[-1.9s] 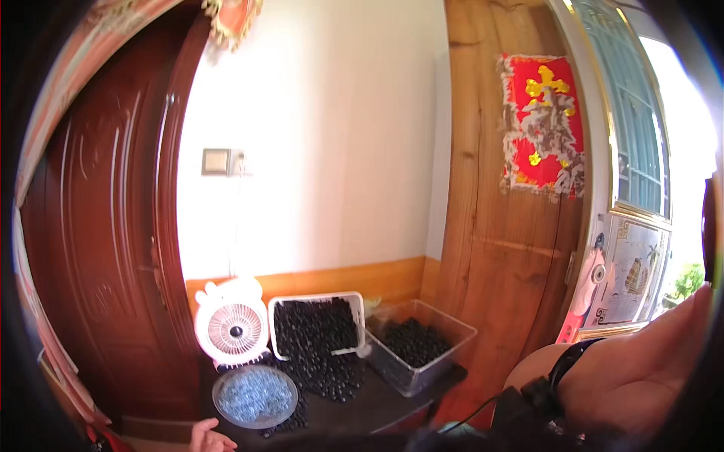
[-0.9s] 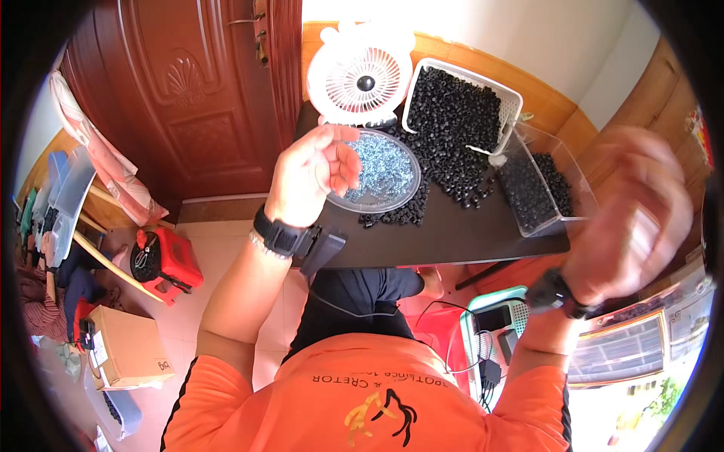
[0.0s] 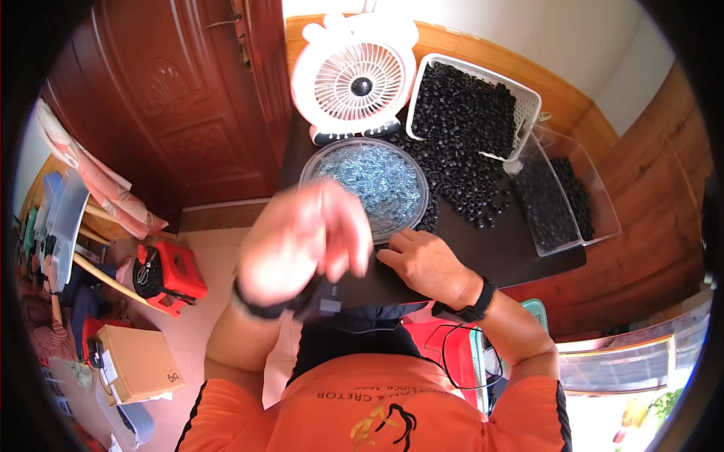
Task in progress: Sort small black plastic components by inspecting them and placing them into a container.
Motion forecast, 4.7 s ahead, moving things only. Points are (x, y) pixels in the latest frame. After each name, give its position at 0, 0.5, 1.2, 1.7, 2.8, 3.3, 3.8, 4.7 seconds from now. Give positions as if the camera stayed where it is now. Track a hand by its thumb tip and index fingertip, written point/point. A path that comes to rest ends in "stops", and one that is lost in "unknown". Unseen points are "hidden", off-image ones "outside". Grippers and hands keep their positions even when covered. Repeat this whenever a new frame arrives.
small black plastic cap: hidden hidden hidden (392, 172) (384, 180) (349, 159) (349, 157) (390, 185)
left hand: (308, 228)/(352, 247) (506, 423)/(510, 408) (339, 145)/(364, 151) (367, 170)/(381, 174) (372, 174)/(385, 181) (339, 156)/(352, 162) (337, 153)/(348, 161) (380, 182)/(391, 185)
right hand: (397, 264)/(394, 259) (447, 149)/(447, 146) (425, 162)/(431, 154) (392, 182)/(397, 164) (384, 189)/(389, 171) (388, 197)/(387, 187) (379, 220)/(376, 218) (403, 169)/(400, 162)

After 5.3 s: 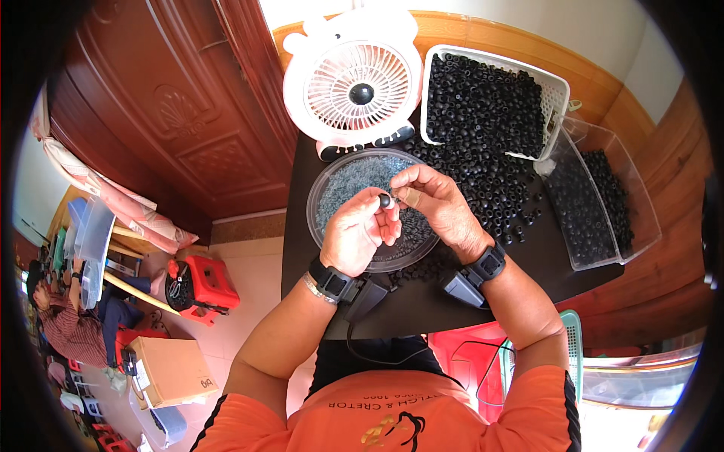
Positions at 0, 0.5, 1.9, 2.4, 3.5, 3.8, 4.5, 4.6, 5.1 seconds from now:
small black plastic cap: (385, 200) (384, 199) (384, 201) (377, 206) (379, 206) (385, 204) (400, 211) stops
left hand: (372, 196)/(387, 202) (369, 194)/(384, 200) (371, 197)/(388, 199) (365, 198)/(383, 200) (371, 201)/(382, 209) (374, 201)/(387, 205) (391, 208)/(402, 209) stops
right hand: (399, 190)/(394, 187) (405, 186)/(397, 182) (405, 191)/(401, 190) (388, 212)/(380, 194) (480, 176)/(477, 174) (481, 178)/(480, 174) (410, 196)/(401, 187) stops

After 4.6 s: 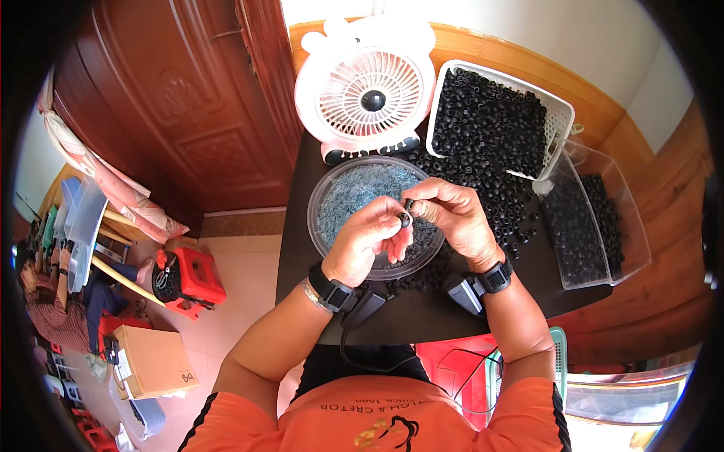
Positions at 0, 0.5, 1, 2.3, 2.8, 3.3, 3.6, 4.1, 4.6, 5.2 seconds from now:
small black plastic insert: (408, 203) (409, 205) (408, 209) (393, 208) (396, 209) (396, 212) (400, 213) (401, 215) hidden hidden
left hand: (396, 217)/(403, 220) (394, 217)/(402, 220) (396, 216)/(403, 214) (385, 211)/(393, 216) (384, 210)/(402, 216) (384, 209)/(407, 217) (388, 214)/(411, 224) (392, 214)/(410, 224) (377, 215)/(396, 215) (377, 208)/(394, 215)
right hand: (414, 208)/(406, 198) (415, 209)/(408, 199) (415, 212)/(415, 203) (396, 225)/(398, 205) (395, 230)/(398, 203) (393, 233)/(400, 204) (392, 232)/(405, 206) (396, 231)/(401, 208) (587, 159)/(606, 151) (470, 190)/(473, 184)

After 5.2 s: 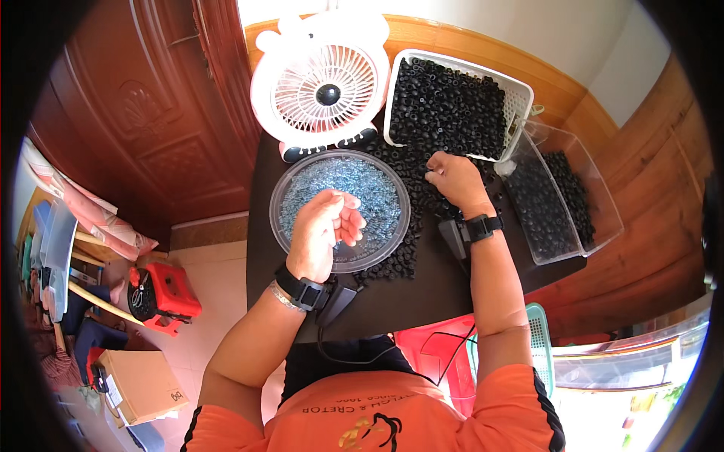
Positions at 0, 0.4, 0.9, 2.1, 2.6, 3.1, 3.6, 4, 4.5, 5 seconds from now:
small black plastic cap: hidden hidden (386, 182) (330, 188) (327, 191) (345, 197) (364, 210) (345, 203) stops
tiny bluish metal part: hidden hidden hidden hidden hidden (367, 186) (361, 201) hidden hidden hidden
left hand: (336, 201)/(354, 206) (337, 197)/(355, 207) (346, 199)/(362, 202) (320, 190)/(333, 191) (319, 190)/(329, 194) (334, 195)/(345, 198) (355, 209)/(365, 211) (335, 197)/(351, 198) (335, 200)/(345, 204) (337, 200)/(346, 206)
right hand: (431, 175)/(433, 170) (421, 173)/(425, 163) (391, 192)/(391, 175) (381, 223)/(378, 212) (363, 250)/(362, 245) (376, 187)/(367, 185) (368, 198)/(363, 198) (352, 217)/(341, 194) (429, 161)/(428, 157) (423, 176)/(421, 172)

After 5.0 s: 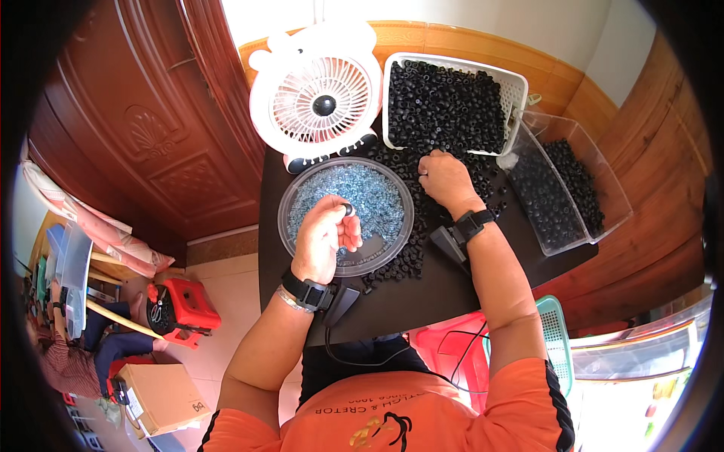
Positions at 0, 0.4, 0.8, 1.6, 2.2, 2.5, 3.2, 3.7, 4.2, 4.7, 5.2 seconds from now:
small black plastic cap: (347, 209) (352, 210) (369, 214) (366, 212) (367, 216) (371, 218) (356, 209) (362, 215) (346, 207) (344, 211) (344, 213)
small black plastic insert: hidden hidden (368, 196) (364, 196) (372, 201) (373, 210) (355, 202) (362, 210) (346, 202) (344, 208) (344, 209)
left hand: (340, 206)/(349, 212) (344, 209)/(353, 212) (359, 213)/(370, 214) (359, 211)/(368, 214) (362, 214)/(369, 215) (366, 217)/(372, 220) (346, 207)/(361, 208) (349, 207)/(364, 205) (330, 200)/(353, 200) (328, 204)/(352, 204) (330, 201)/(351, 195)
right hand: (427, 176)/(425, 173) (422, 171)/(422, 165) (375, 198)/(370, 192) (371, 197)/(362, 187) (377, 200)/(373, 196) (380, 209)/(378, 203) (354, 224)/(353, 198) (363, 227)/(355, 199) (356, 222)/(353, 200) (349, 226)/(355, 207) (348, 227)/(350, 206)

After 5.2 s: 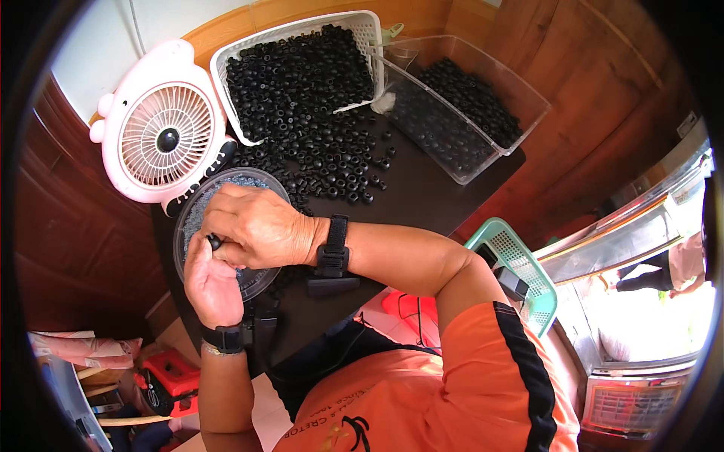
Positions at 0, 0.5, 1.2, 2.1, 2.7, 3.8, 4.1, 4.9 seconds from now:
small black plastic cap: (214, 242) (220, 241) (224, 234) (226, 229) (234, 230) hidden hidden hidden
small black plastic insert: (212, 237) (218, 237) (221, 229) (224, 224) (233, 226) hidden hidden hidden
left hand: (196, 237)/(214, 220) (202, 240)/(228, 238) (209, 237)/(232, 230) (214, 233)/(239, 231) (214, 233)/(240, 232) (343, 305)/(328, 280) (354, 305)/(331, 278) (362, 309)/(332, 274)
right hand: (223, 253)/(213, 233) (227, 253)/(221, 231) (227, 247)/(216, 221) (231, 243)/(212, 215) (238, 239)/(225, 226) (332, 277)/(335, 268) (335, 279)/(338, 273) (343, 277)/(347, 278)

